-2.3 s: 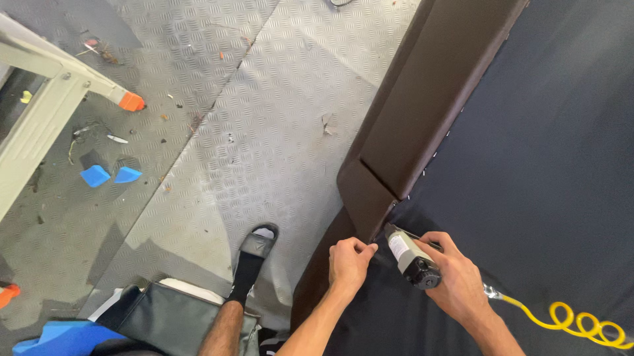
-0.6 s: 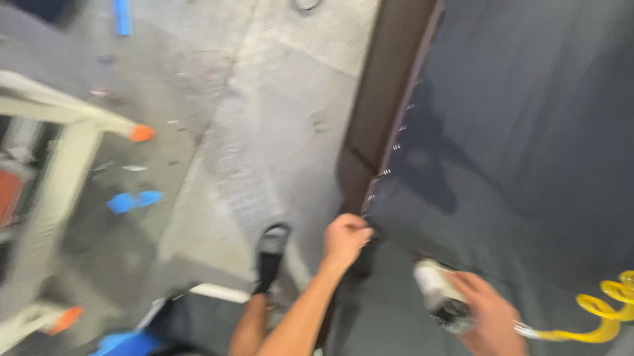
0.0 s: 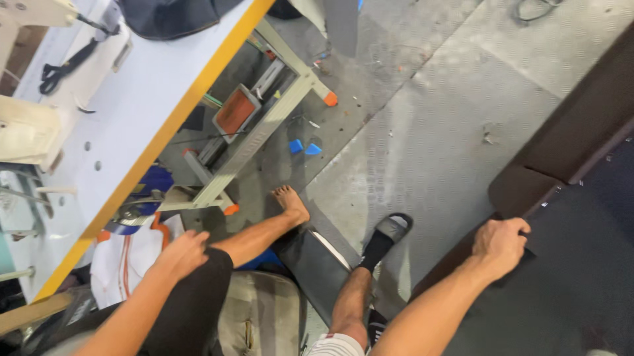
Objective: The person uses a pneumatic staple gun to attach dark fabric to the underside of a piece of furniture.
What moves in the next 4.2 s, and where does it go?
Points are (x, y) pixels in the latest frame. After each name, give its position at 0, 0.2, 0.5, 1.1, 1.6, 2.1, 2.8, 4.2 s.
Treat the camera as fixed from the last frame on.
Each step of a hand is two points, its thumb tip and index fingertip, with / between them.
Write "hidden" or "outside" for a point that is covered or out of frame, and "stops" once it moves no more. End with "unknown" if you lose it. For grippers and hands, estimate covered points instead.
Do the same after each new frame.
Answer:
pneumatic staple gun: (600, 353) outside outside outside outside outside (542, 350) (550, 347)
dark fabric sheet: (570, 272) (589, 262) outside outside outside outside outside outside
left hand: (529, 238)/(530, 230) (520, 227)/(529, 222) (505, 240)/(500, 229) (464, 230)/(468, 216) (462, 229)/(460, 222) (462, 220)/(459, 212) (473, 209)/(476, 205) (474, 201)/(478, 194)
right hand: (499, 350)/(496, 305) outside/(504, 320) outside/(524, 330) outside/(544, 351) outside/(532, 351) outside/(540, 344) outside/(553, 324) outside/(561, 319)

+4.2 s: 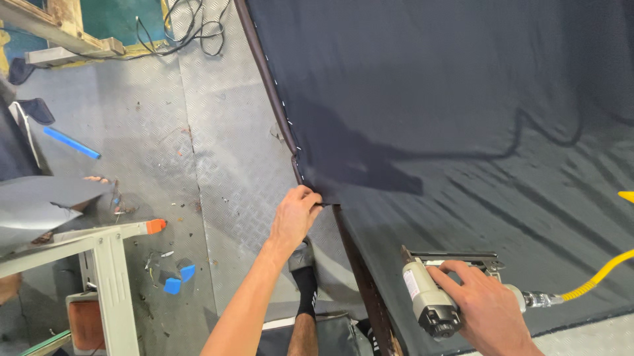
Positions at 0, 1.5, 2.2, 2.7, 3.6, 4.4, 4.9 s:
pneumatic staple gun: (435, 293) (435, 290) (433, 294) (435, 288) (430, 283) (400, 247) (391, 242)
dark fabric sheet: (456, 153) (459, 150) (457, 144) (465, 146) (483, 139) (478, 142) (474, 128)
left hand: (320, 209)/(319, 200) (321, 207)/(323, 197) (327, 213)/(328, 204) (321, 214)/(320, 206) (359, 206)/(359, 206) (357, 217)/(362, 227) (377, 232)/(360, 229)
right hand: (449, 311)/(427, 264) (452, 307)/(429, 261) (450, 305)/(425, 264) (452, 300)/(425, 260) (447, 297)/(425, 257) (406, 256)/(393, 231) (396, 254)/(383, 227)

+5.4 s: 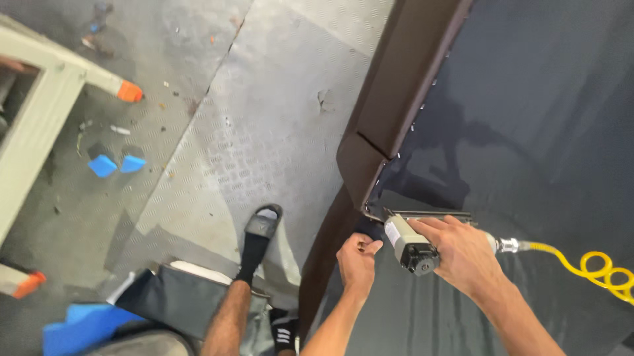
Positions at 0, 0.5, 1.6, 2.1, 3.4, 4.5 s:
pneumatic staple gun: (412, 242) (413, 238) (422, 227) (418, 233) (435, 224) (435, 227)
dark fabric sheet: (510, 188) (513, 191) (519, 176) (521, 174) (501, 152) (507, 151)
left hand: (379, 243)/(371, 247) (382, 245)/(374, 246) (387, 238)/(377, 240) (383, 233)/(376, 223) (388, 227)/(381, 224) (385, 229)/(361, 212)
right hand: (423, 255)/(411, 219) (418, 247)/(406, 220) (437, 242)/(413, 210) (429, 242)/(410, 213) (449, 239)/(429, 208) (448, 243)/(430, 206)

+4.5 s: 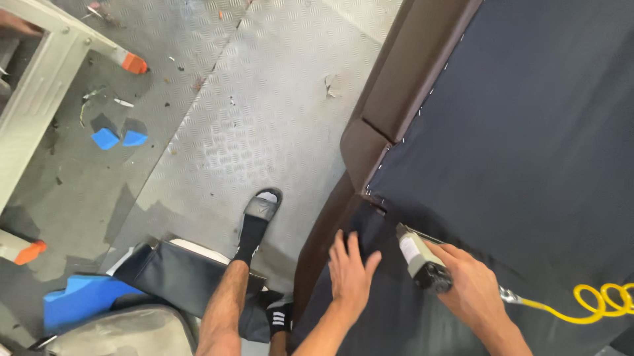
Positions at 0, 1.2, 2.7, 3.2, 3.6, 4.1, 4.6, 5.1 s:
pneumatic staple gun: (424, 259) (433, 284) (403, 211) (412, 212) (402, 214) (419, 221) (422, 218) (413, 217)
dark fabric sheet: (500, 188) (490, 187) (477, 170) (495, 152) (499, 149) (497, 124) (504, 120) (510, 127)
left hand: (374, 253)/(351, 233) (358, 202)/(349, 194) (374, 237)/(381, 203) (371, 244)/(378, 207) (374, 235)/(369, 202) (358, 211)/(357, 207) (388, 201)/(377, 208) (373, 215)/(362, 230)
right hand: (435, 276)/(421, 237) (431, 297)/(429, 261) (413, 219)/(394, 191) (424, 226)/(406, 195) (418, 228)/(397, 199) (429, 236)/(417, 202) (431, 233)/(421, 199) (419, 233)/(409, 197)

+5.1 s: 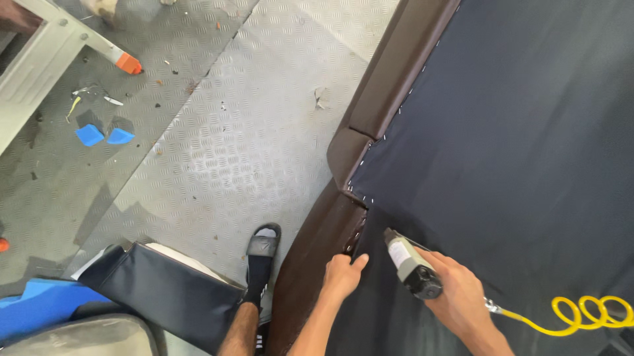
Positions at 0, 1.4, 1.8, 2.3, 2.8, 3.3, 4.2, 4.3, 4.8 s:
pneumatic staple gun: (413, 266) (397, 254) (397, 252) (392, 261) (400, 262) (390, 261) (408, 275) (402, 273) (379, 255)
dark fabric sheet: (500, 183) (498, 193) (501, 194) (497, 191) (503, 197) (506, 204) (485, 206) (485, 203) (486, 195)
left hand: (365, 254)/(353, 268) (364, 240)/(362, 253) (365, 244)/(361, 250) (363, 243)/(358, 248) (366, 260)/(363, 258) (353, 246)/(343, 241) (346, 243)/(338, 246) (346, 247)/(338, 251) (345, 252)/(341, 261)
right hand: (419, 282)/(410, 246) (409, 270)/(392, 239) (408, 266)/(395, 239) (403, 277)/(389, 248) (411, 276)/(393, 245) (393, 275)/(395, 247) (418, 291)/(406, 259) (415, 289)/(401, 257) (396, 273)/(376, 241)

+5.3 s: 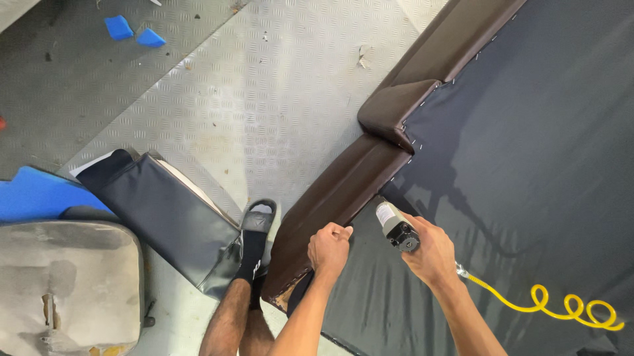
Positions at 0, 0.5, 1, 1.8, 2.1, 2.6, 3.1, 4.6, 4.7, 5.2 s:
pneumatic staple gun: (396, 225) (391, 238) (384, 242) (381, 263) (380, 265) (370, 257) (370, 258) (363, 268) (361, 268) (358, 264)
dark fabric sheet: (505, 198) (503, 202) (502, 201) (495, 206) (493, 208) (490, 208) (487, 202) (484, 207) (481, 207) (478, 204)
left hand: (350, 227)/(344, 235) (352, 227)/(346, 233) (354, 226)/(348, 233) (340, 247)/(334, 249) (335, 248)/(332, 249) (331, 251)/(328, 251) (334, 245)/(331, 248) stops
right hand: (411, 247)/(396, 211) (404, 257)/(389, 224) (393, 258)/(381, 228) (389, 278)/(377, 245) (388, 279)/(377, 248) (379, 272)/(365, 240) (375, 272)/(366, 241) (370, 282)/(361, 251) (367, 281)/(359, 250) (363, 279)/(356, 246)

